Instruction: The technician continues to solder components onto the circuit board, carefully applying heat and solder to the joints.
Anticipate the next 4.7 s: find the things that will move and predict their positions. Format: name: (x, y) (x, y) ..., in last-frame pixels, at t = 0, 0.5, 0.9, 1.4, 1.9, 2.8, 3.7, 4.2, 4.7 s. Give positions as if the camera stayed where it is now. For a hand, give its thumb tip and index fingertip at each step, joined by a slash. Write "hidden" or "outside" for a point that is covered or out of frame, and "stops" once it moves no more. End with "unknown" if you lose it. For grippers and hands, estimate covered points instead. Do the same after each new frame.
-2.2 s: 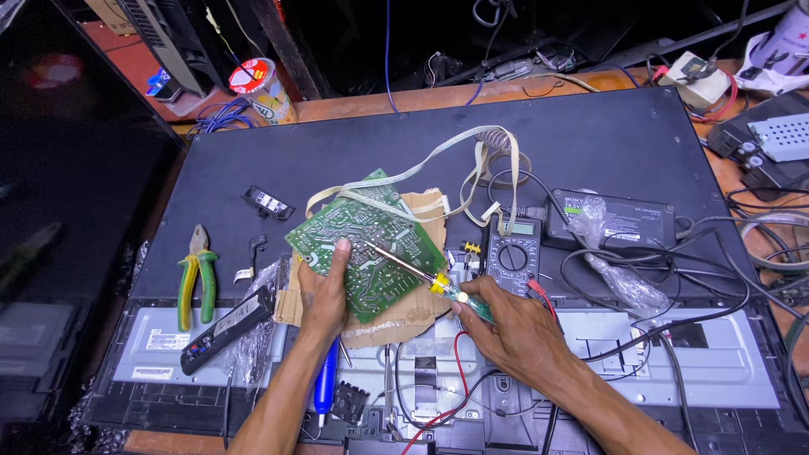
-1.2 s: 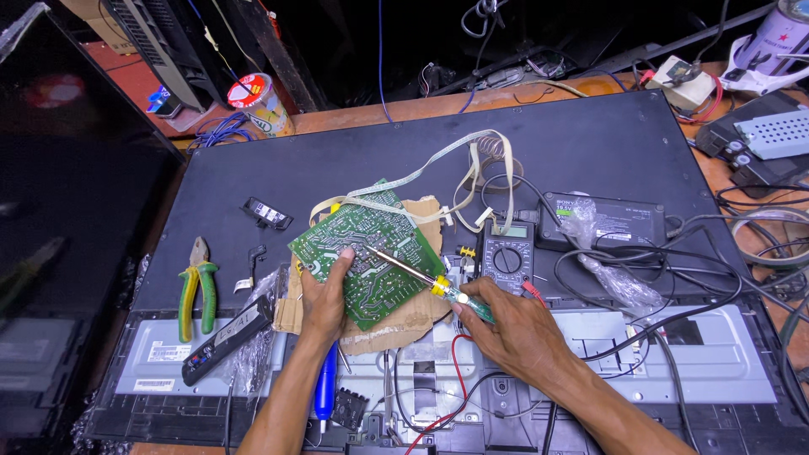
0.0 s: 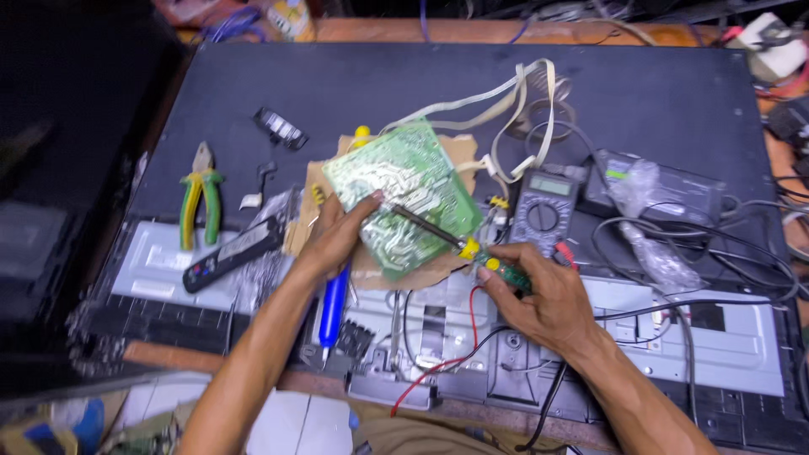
green circuit board with ribbon cables: (401, 200) (395, 213) (390, 216) (389, 218) (398, 224) (407, 229) (410, 231) stops
soldering iron with green and yellow handle: (470, 249) (464, 250) (460, 204) (436, 185) (459, 203) (462, 213) (423, 221) (470, 233) (493, 270)
left hand: (386, 195)/(360, 195) (355, 245)/(330, 262) (349, 313)/(342, 303) (348, 307)/(341, 307) (300, 248)/(305, 248) (377, 239)/(367, 243) (405, 249)/(398, 248) (386, 240)/(379, 246) (381, 243)/(374, 242)
right hand: (485, 276)/(489, 254) (477, 273)/(476, 254) (453, 237)/(462, 208) (427, 219)/(445, 181) (442, 237)/(467, 208) (449, 244)/(468, 202) (423, 245)/(428, 254) (486, 270)/(483, 229) (510, 297)/(512, 271)

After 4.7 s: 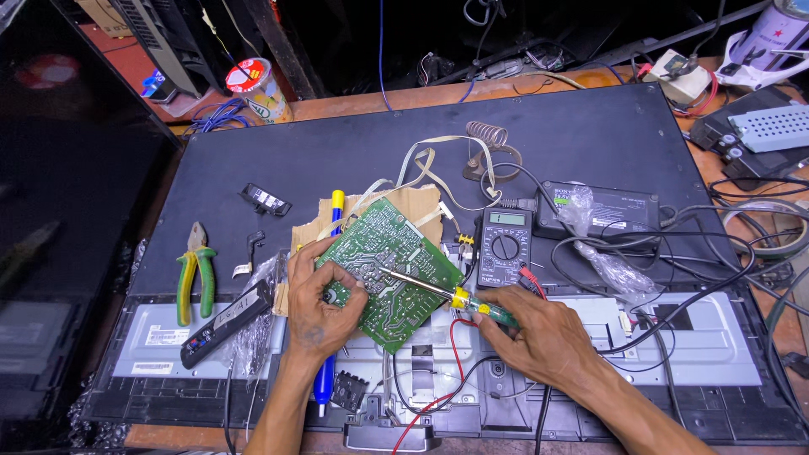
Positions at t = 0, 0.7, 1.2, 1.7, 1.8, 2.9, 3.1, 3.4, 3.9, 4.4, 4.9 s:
soldering iron with green and yellow handle: (460, 298) (457, 297) (457, 297) (457, 296) (458, 296) (460, 293) (458, 293) (458, 290) (462, 286) (462, 284) (460, 280)
left hand: (357, 289)/(351, 289) (357, 290)/(354, 289) (359, 290)/(354, 289) (362, 287)/(355, 287) (362, 288)/(356, 288) (363, 282)/(357, 281) (364, 279)/(359, 281) (366, 277)/(361, 279) (367, 276)/(360, 277) (368, 272)/(361, 277) (360, 276)/(354, 282)
right hand: (478, 321)/(477, 297) (475, 319)/(473, 296) (476, 321)/(474, 296) (478, 322)/(476, 295) (480, 320)/(476, 294) (481, 314)/(480, 290) (481, 313)/(479, 292) (479, 311)/(477, 290) (483, 308)/(482, 284) (483, 304)/(482, 280) (487, 294)/(479, 280)

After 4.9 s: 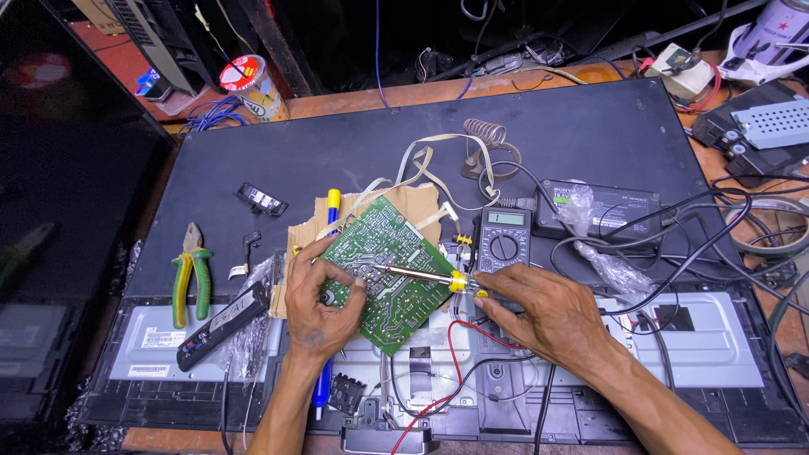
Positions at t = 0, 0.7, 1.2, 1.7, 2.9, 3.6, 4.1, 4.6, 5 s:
green circuit board with ribbon cables: (384, 273) (382, 273) (383, 274) (383, 273) (386, 276) (400, 287) (431, 344) (438, 353) (439, 354)
soldering iron with green and yellow handle: (458, 282) (456, 282) (459, 280) (458, 281) (467, 285) (501, 308) (533, 377) (534, 390) (534, 388)
left hand: (356, 278)/(350, 284) (349, 275)/(330, 232) (347, 288)/(341, 274) (353, 285)/(340, 278) (367, 284)/(353, 262) (385, 317)/(384, 283) (403, 395)/(399, 347) (404, 385)/(417, 359) (407, 375)/(423, 356)
right hand: (486, 296)/(478, 282) (482, 299)/(475, 281) (483, 297)/(476, 281) (482, 296)/(475, 280) (490, 307)/(485, 280) (532, 324)/(524, 303) (560, 392)/(557, 377) (563, 404)/(558, 390) (565, 401)/(559, 388)

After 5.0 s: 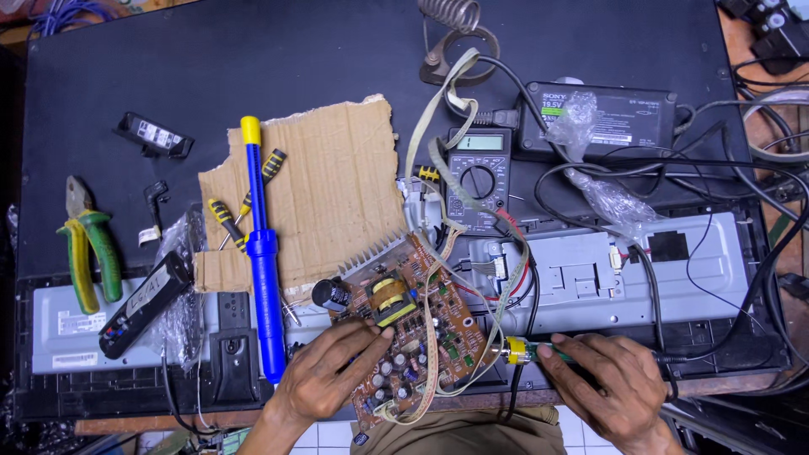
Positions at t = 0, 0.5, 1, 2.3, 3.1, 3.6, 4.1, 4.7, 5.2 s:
green circuit board with ribbon cables: (404, 329) (408, 322) (406, 320) (312, 207) (312, 207) (354, 248) (428, 312) (422, 325) (388, 321)
soldering iron with green and yellow handle: (516, 350) (517, 347) (515, 346) (411, 227) (405, 234) (490, 309) (517, 377) (543, 404) hidden
left hand: (368, 361)/(385, 334) (370, 355)/(388, 333) (369, 350)/(388, 329) (274, 222)/(247, 214) (273, 221)/(233, 218) (349, 280)/(329, 236) (399, 374)/(414, 322) (389, 387)/(380, 379) (337, 419)/(336, 444)
right hand: (550, 361)/(544, 350) (549, 352)/(543, 346) (547, 354)/(542, 347) (438, 246)/(434, 217) (435, 260)/(430, 225) (514, 352)/(518, 300) (526, 401)/(529, 372) (531, 408)/(540, 383) (515, 394)/(529, 363)

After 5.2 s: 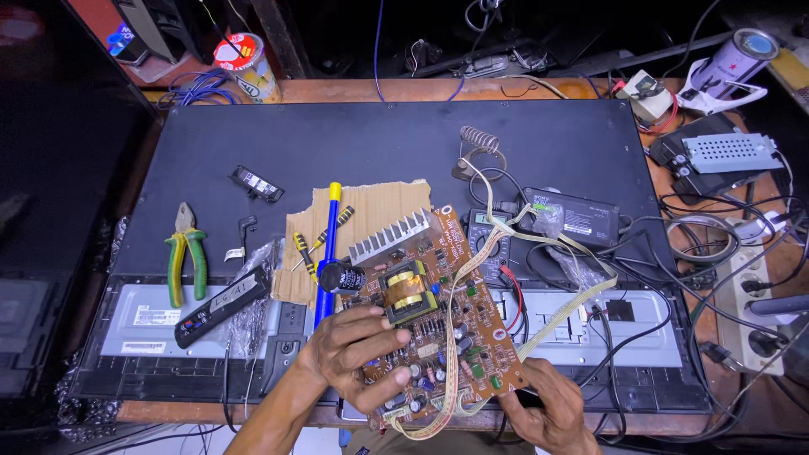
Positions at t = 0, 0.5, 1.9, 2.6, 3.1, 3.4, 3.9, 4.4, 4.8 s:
green circuit board with ribbon cables: (426, 318) (426, 310) (370, 237) (369, 229) stops
soldering iron with green and yellow handle: hidden hidden (466, 285) (437, 258) (432, 255) (432, 255) (436, 254) stops
left hand: (396, 367)/(403, 371) (398, 351)/(402, 363) (356, 238)/(307, 236) (346, 236)/(331, 238) (350, 233)/(331, 236) (346, 242)/(338, 242) (345, 255)/(345, 252) (352, 254)/(350, 250) (353, 255)/(350, 250)
right hand: (503, 389)/(514, 368) (502, 381)/(513, 365) (477, 309)/(480, 289) (453, 280)/(450, 265) (447, 273)/(445, 259) (444, 274)/(444, 259) (450, 272)/(447, 257) (453, 270)/(449, 256) (458, 269)/(454, 256)

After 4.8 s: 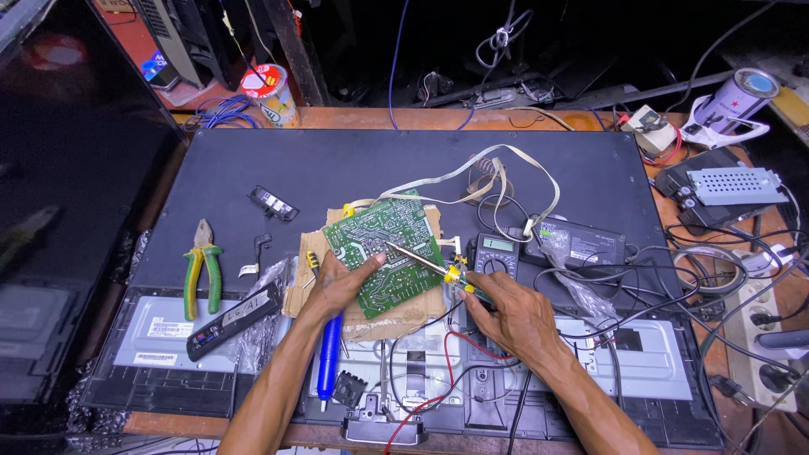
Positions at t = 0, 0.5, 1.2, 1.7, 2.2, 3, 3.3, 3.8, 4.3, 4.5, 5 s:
soldering iron with green and yellow handle: (453, 276) (471, 273) (459, 276) (449, 269) (449, 263) stops
left hand: (367, 277)/(365, 272) (358, 270)/(352, 264) (354, 270)/(347, 261) (358, 277)/(355, 272) stops
right hand: (470, 293)/(465, 281) (484, 295)/(481, 281) (476, 298)/(472, 284) (464, 289)/(461, 273) (465, 277)/(462, 263) (467, 273)/(461, 261) (467, 281)/(462, 269) (468, 276)/(464, 265) (464, 279)/(458, 267) stops

